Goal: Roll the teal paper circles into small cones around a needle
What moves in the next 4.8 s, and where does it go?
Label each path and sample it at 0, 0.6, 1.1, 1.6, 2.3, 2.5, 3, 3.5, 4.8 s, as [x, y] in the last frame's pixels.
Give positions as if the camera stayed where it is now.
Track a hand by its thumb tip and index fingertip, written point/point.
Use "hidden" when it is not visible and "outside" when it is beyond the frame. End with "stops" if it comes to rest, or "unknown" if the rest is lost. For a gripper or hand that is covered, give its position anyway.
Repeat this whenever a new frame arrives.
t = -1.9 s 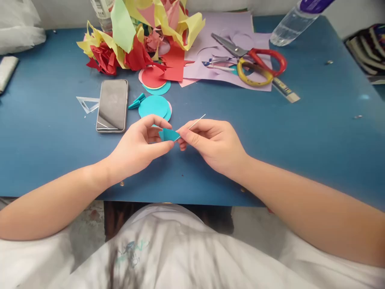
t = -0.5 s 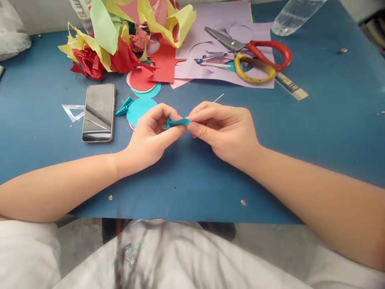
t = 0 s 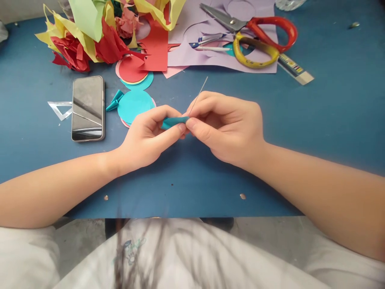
rolled teal paper cone: [175, 122] [176, 123] [176, 123] [175, 127] [186, 125] [180, 135] [183, 137] [183, 129] [187, 130]
long thin needle: [196, 99] [204, 97] [201, 102] [195, 108] [197, 109] [186, 123] [187, 129] [169, 111] [173, 117]
left hand: [202, 126]/[183, 133] [207, 131]/[182, 135] [209, 132]/[182, 135] [209, 136]/[181, 137] [200, 128]/[184, 141] [198, 125]/[178, 127] [199, 124]/[179, 122] [190, 111]/[167, 115] [184, 116]/[170, 123]
right hand: [185, 123]/[184, 130] [184, 125]/[186, 127] [179, 131]/[190, 130] [177, 134]/[187, 130] [179, 124]/[193, 123] [174, 135]/[185, 133] [173, 137]/[187, 131] [181, 117]/[185, 110] [183, 118]/[196, 116]

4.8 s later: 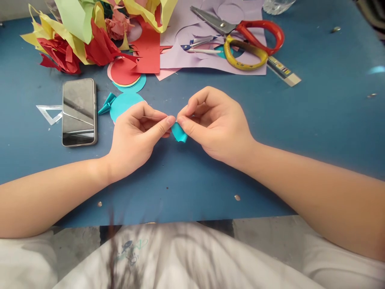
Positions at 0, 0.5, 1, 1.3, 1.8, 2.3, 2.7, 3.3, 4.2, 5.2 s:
rolled teal paper cone: [179, 132] [178, 133] [177, 131] [176, 130] [175, 132] [169, 126] [169, 122] [169, 118] [171, 121] [172, 125]
long thin needle: [165, 120] [166, 117] [166, 116] [168, 115] [165, 116] [169, 109] [190, 107] [194, 101] stops
left hand: [176, 119]/[163, 126] [185, 125]/[163, 119] [186, 125]/[163, 119] [188, 123]/[163, 117] [183, 123]/[162, 114] [186, 134]/[161, 119] [182, 134]/[165, 117] [181, 130]/[164, 124] [186, 129]/[167, 128] [190, 137]/[170, 140]
right hand: [176, 121]/[188, 119] [176, 123]/[193, 120] [176, 120]/[201, 122] [177, 119]/[202, 123] [176, 121]/[199, 123] [175, 129]/[171, 111] [168, 130]/[175, 121] [169, 125]/[175, 116] [167, 131]/[187, 112] [165, 143]/[180, 122]

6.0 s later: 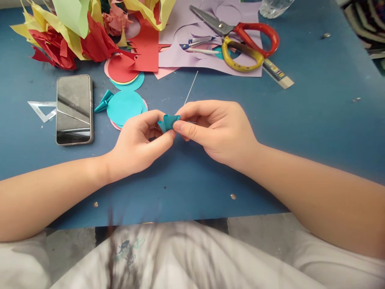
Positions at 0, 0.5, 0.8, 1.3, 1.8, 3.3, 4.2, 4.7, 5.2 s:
rolled teal paper cone: [169, 122] [172, 124] [168, 123] [174, 120] [178, 119] [180, 115] [179, 118] [177, 117] [175, 118]
long thin needle: [187, 97] [186, 103] [178, 101] [183, 102] [191, 100] [194, 95] [186, 108] [176, 106] [166, 109]
left hand: [188, 135]/[169, 138] [184, 143]/[170, 140] [180, 137]/[166, 140] [183, 139]/[167, 130] [186, 134]/[175, 129] [185, 128]/[173, 125] [190, 132]/[182, 129] [188, 130]/[179, 126] [185, 122]/[183, 123]
right hand: [160, 135]/[172, 125] [159, 137]/[177, 129] [167, 133]/[172, 131] [170, 132]/[178, 128] [174, 129]/[183, 130] [166, 131]/[185, 123] [164, 132]/[180, 126] [166, 137]/[182, 125] [165, 134]/[181, 130]

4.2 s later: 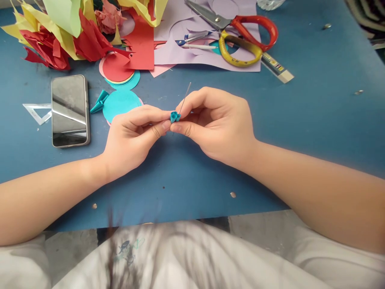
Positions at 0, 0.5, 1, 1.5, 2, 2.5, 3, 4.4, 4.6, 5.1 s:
rolled teal paper cone: [174, 117] [173, 116] [171, 117] [167, 112] [168, 116] [166, 116] [166, 115] [168, 116] [169, 117] [169, 123]
long thin needle: [182, 107] [171, 104] [161, 107] [159, 104] [157, 111] [160, 115] [162, 113] [166, 112] [167, 116] hidden
left hand: [187, 130]/[179, 128] [184, 129]/[175, 125] [181, 121]/[180, 122] [178, 117]/[173, 112] [185, 126]/[166, 125] [180, 120]/[166, 125] [182, 124]/[174, 120] [176, 125]/[163, 125] [174, 123]/[164, 127] [178, 128]/[164, 123]
right hand: [159, 131]/[177, 125] [162, 137]/[179, 124] [161, 134]/[178, 129] [173, 120]/[170, 121] [172, 122]/[168, 125] [167, 125]/[171, 125] [165, 128]/[173, 124] [178, 123]/[173, 128] [178, 123]/[173, 128] [182, 126]/[173, 132]

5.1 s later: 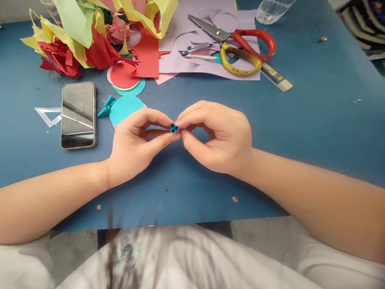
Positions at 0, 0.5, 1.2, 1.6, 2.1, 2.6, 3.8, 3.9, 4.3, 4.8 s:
rolled teal paper cone: [174, 128] [168, 123] [102, 115] [103, 116] [105, 117] stops
long thin needle: hidden hidden [172, 107] [170, 104] [176, 100] [177, 104] [184, 110] stops
teal paper circle: [126, 110] [126, 110] [126, 110] [126, 110] [131, 114] [139, 146] [145, 154] [145, 154] stops
left hand: [182, 133]/[169, 128] [181, 138]/[174, 122] [108, 120]/[103, 110] [122, 131]/[125, 122] [123, 128]/[133, 128] [134, 157]/[135, 163] [137, 164]/[141, 166] [135, 164]/[143, 165] [139, 174]/[148, 166] [142, 175]/[147, 165]
right hand: [186, 131]/[177, 137] [171, 137]/[175, 130] [172, 131]/[169, 122] [172, 134]/[170, 113] [174, 121]/[174, 119] [174, 130]/[170, 127] [157, 165]/[151, 168] [156, 167]/[151, 166] [158, 166]/[150, 162] [159, 167]/[153, 162]

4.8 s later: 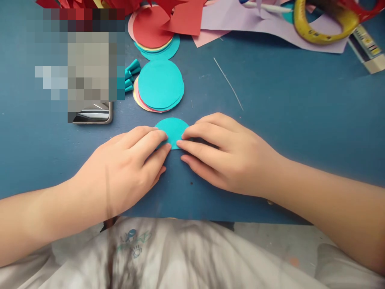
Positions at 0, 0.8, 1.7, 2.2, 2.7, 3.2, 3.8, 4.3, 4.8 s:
teal paper circle: [172, 133] [173, 133] [172, 134] [171, 134] [171, 132] [171, 133] [173, 134] [176, 143] [176, 158]
left hand: [164, 162]/[168, 151] [162, 162]/[168, 150] [160, 164]/[166, 151] [159, 165]/[167, 150] [161, 162]/[166, 145] [162, 163]/[161, 152] [161, 158]/[152, 158] [158, 160]/[174, 164] [157, 158]/[156, 162]
right hand: [185, 154]/[176, 147] [184, 154]/[173, 150] [185, 155]/[177, 153] [188, 156]/[177, 160] [187, 157]/[170, 148] [188, 155]/[178, 154] [193, 150]/[189, 156] [183, 163]/[181, 169] [180, 173]/[178, 167]

